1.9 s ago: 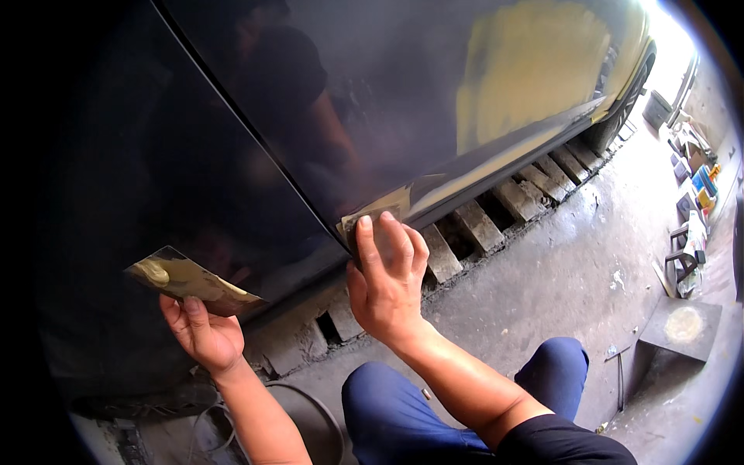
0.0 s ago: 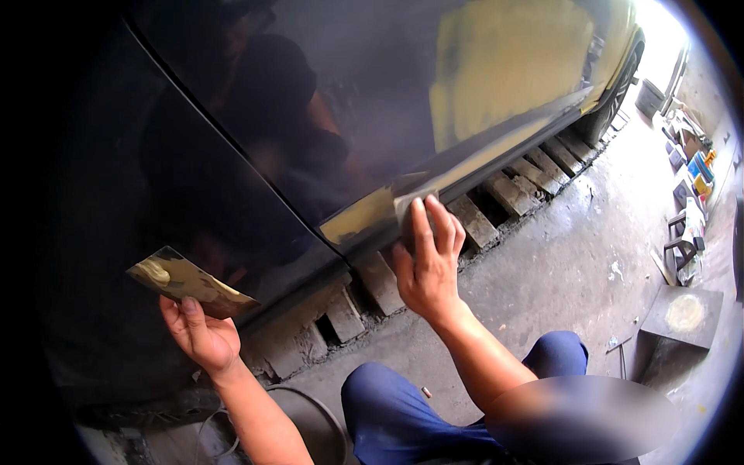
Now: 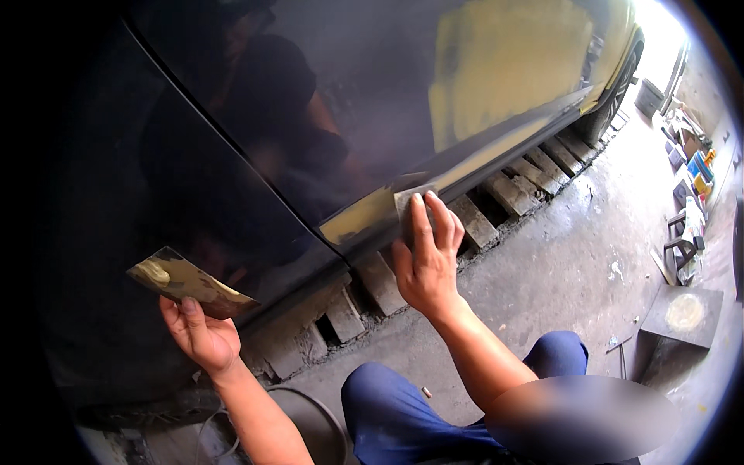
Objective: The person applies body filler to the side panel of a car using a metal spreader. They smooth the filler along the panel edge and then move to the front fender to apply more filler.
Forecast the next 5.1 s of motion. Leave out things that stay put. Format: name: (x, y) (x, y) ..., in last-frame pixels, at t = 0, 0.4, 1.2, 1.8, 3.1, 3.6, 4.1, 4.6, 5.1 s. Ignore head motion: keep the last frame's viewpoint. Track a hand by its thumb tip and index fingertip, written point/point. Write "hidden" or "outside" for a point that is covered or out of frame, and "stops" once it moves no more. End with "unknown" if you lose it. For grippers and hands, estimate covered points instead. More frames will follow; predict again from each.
metal palette with a dollop of yellow filler: (192, 282) (193, 280) (364, 274) (433, 307) (184, 202) (154, 232) (153, 224) (170, 208) (180, 195)
flat metal filler spreader: (415, 212) (392, 261) (465, 322) (515, 286) (559, 186) (559, 122) (550, 119) (501, 142) (440, 178)
left hand: (184, 303)/(175, 273) (186, 300)/(178, 270) (357, 311)/(333, 269) (412, 321)/(423, 295) (151, 218)/(155, 190) (131, 231)/(135, 206) (135, 227)/(139, 199) (147, 215)/(153, 186) (153, 208)/(167, 189)
right hand: (407, 244)/(416, 199) (388, 295)/(389, 252) (487, 317)/(480, 290) (536, 297)/(536, 254) (559, 176)/(553, 153) (560, 127)/(557, 115) (543, 131)/(539, 117) (497, 155)/(501, 137) (428, 199)/(446, 170)

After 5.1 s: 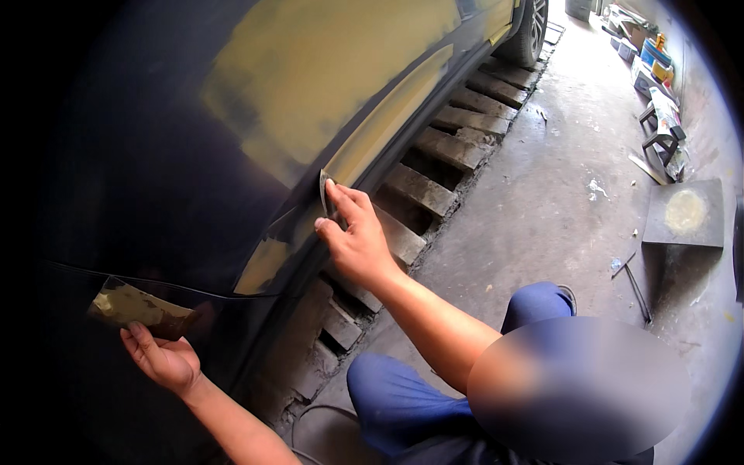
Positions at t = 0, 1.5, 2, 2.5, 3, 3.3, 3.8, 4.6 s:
metal palette with a dollop of yellow filler: (142, 309) (144, 309) (145, 326) (146, 308) (151, 297) (155, 309) (143, 335) (150, 301)
flat metal filler spreader: (327, 196) (433, 107) (432, 70) (339, 175) (289, 265) (405, 147) (439, 65) (290, 279)
left hand: (130, 327)/(132, 309) (136, 329)/(131, 304) (140, 338)/(132, 315) (142, 326)/(134, 302) (144, 317)/(138, 294) (144, 325)/(138, 301) (134, 340)/(128, 322) (143, 319)/(138, 298)
right hand: (322, 222)/(332, 183) (431, 124)/(438, 98) (430, 85)/(434, 62) (335, 205)/(341, 161) (293, 300)/(282, 260) (400, 171)/(411, 139) (437, 77)/(440, 62) (290, 307)/(291, 267)

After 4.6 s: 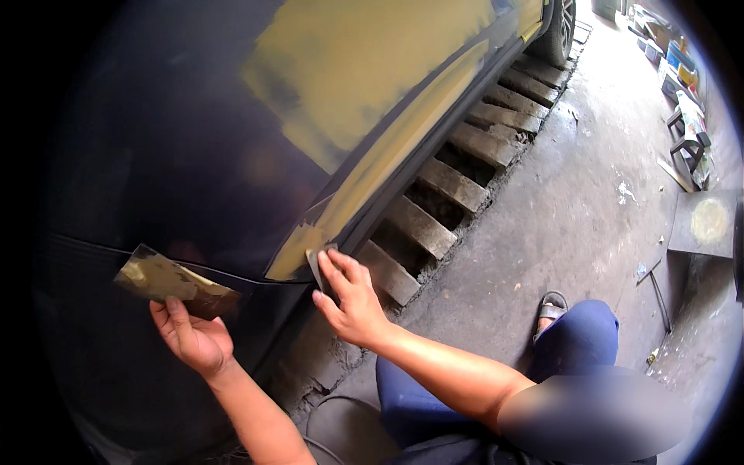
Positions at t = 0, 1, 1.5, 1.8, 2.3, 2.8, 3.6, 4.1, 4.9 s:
metal palette with a dollop of yellow filler: (177, 284) (286, 259) (252, 249) (170, 297) (163, 319) (164, 321) (171, 301) (181, 282) (182, 277)
flat metal filler spreader: (322, 267) (381, 242) (403, 191) (502, 105) (479, 66) (475, 70) (404, 149) (342, 229) (364, 193)
left hand: (168, 302)/(164, 280) (295, 298)/(289, 272) (270, 292)/(255, 266) (170, 318)/(158, 291) (156, 327)/(149, 307) (158, 327)/(148, 307) (170, 314)/(157, 289) (179, 305)/(168, 281) (181, 300)/(172, 274)
right hand: (320, 295)/(324, 255) (395, 285)/(380, 250) (413, 227)/(408, 191) (506, 87)/(495, 82) (483, 74)/(478, 68) (477, 78)/(471, 75) (404, 163)/(407, 149) (337, 251)/(348, 224) (362, 211)/(370, 190)

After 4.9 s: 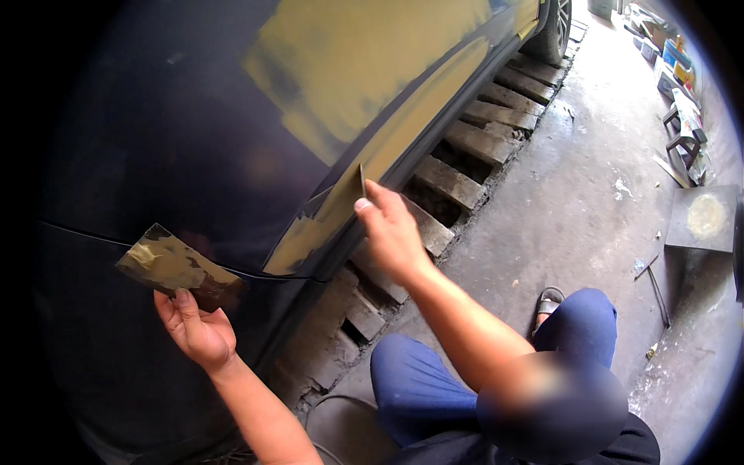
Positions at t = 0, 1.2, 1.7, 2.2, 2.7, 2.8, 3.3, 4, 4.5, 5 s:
metal palette with a dollop of yellow filler: (179, 270) (236, 253) (186, 283) (186, 280) (181, 296) (177, 305) (177, 309) (184, 290) (187, 278) (227, 288)
flat metal filler spreader: (364, 186) (383, 214) (390, 149) (323, 247) (487, 70) (487, 56) (464, 66) (366, 168) (316, 253) (379, 212)
left hand: (177, 294)/(168, 267) (242, 288)/(228, 268) (181, 304)/(171, 280) (184, 302)/(172, 276) (175, 313)/(166, 285) (169, 317)/(159, 291) (170, 321)/(161, 295) (179, 309)/(170, 284) (183, 299)/(173, 272) (222, 311)/(212, 283)
right hand: (362, 203)/(370, 183) (398, 251)/(389, 218) (390, 169)/(396, 146) (324, 273)/(328, 239) (486, 76)/(483, 68) (490, 63)/(486, 59) (467, 74)/(463, 70) (365, 192)/(375, 161) (317, 283)/(318, 244) (382, 244)/(386, 206)

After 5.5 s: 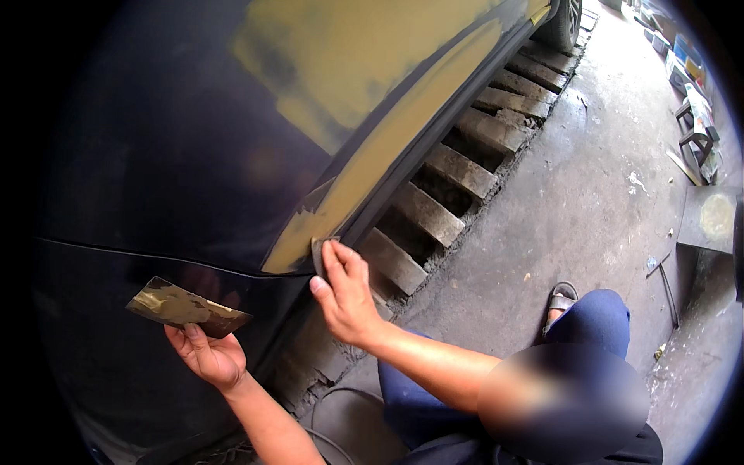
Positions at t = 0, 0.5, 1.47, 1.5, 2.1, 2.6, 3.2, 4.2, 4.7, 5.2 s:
metal palette with a dollop of yellow filler: (188, 309) (194, 302) (296, 238) (301, 237) (223, 252) (151, 312) (145, 329) (151, 317) (156, 306) (162, 301)
flat metal filler spreader: (323, 258) (382, 212) (400, 234) (391, 237) (448, 152) (508, 77) (500, 56) (439, 100) (403, 142) (367, 191)
left hand: (187, 328)/(173, 305) (195, 324)/(181, 302) (308, 288)/(298, 263) (312, 285)/(300, 261) (232, 295)/(200, 271) (150, 322)/(142, 304) (144, 335)/(138, 317) (148, 320)/(139, 301) (154, 316)/(146, 295) (160, 315)/(149, 292)
right hand: (317, 283)/(328, 247) (390, 245)/(382, 205) (425, 292)/(408, 252) (424, 294)/(409, 249) (464, 189)/(451, 156) (513, 59)/(500, 67) (504, 53)/(493, 54) (444, 112)/(437, 110) (405, 160)/(404, 147) (364, 212)/(373, 188)

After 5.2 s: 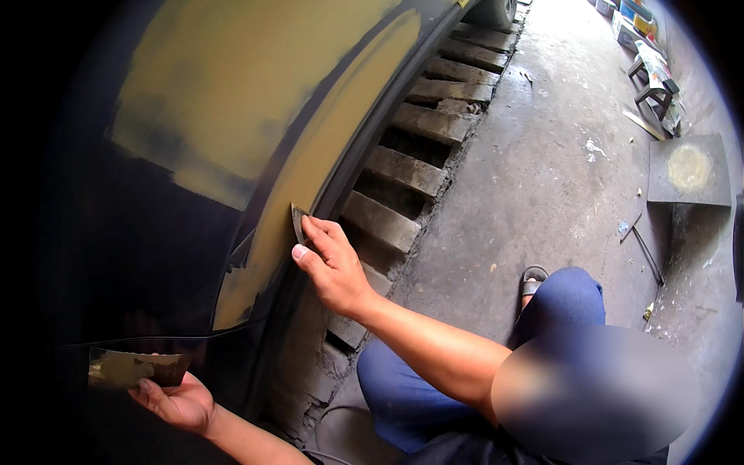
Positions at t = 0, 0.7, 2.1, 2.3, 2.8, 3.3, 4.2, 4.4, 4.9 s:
metal palette with a dollop of yellow filler: (139, 370) (153, 363) (143, 393) (142, 385) (140, 373) (156, 357) (150, 383) (152, 387) (149, 373)
flat metal filler spreader: (300, 226) (279, 295) (381, 88) (344, 141) (275, 273) (274, 290) (423, 22) (378, 77) (282, 249)
left hand: (142, 383)/(127, 364) (153, 380)/(139, 359) (148, 398)/(134, 382) (148, 396)/(137, 378) (145, 384)/(131, 366) (157, 375)/(145, 356) (152, 398)/(139, 378) (153, 397)/(142, 381) (152, 388)/(138, 370)
right hand: (299, 250)/(307, 220) (302, 325)/(279, 290) (383, 101)/(382, 87) (343, 161)/(349, 139) (274, 301)/(281, 261) (306, 333)/(274, 288) (424, 30)/(426, 30) (376, 91)/(382, 77) (277, 280)/(284, 239)

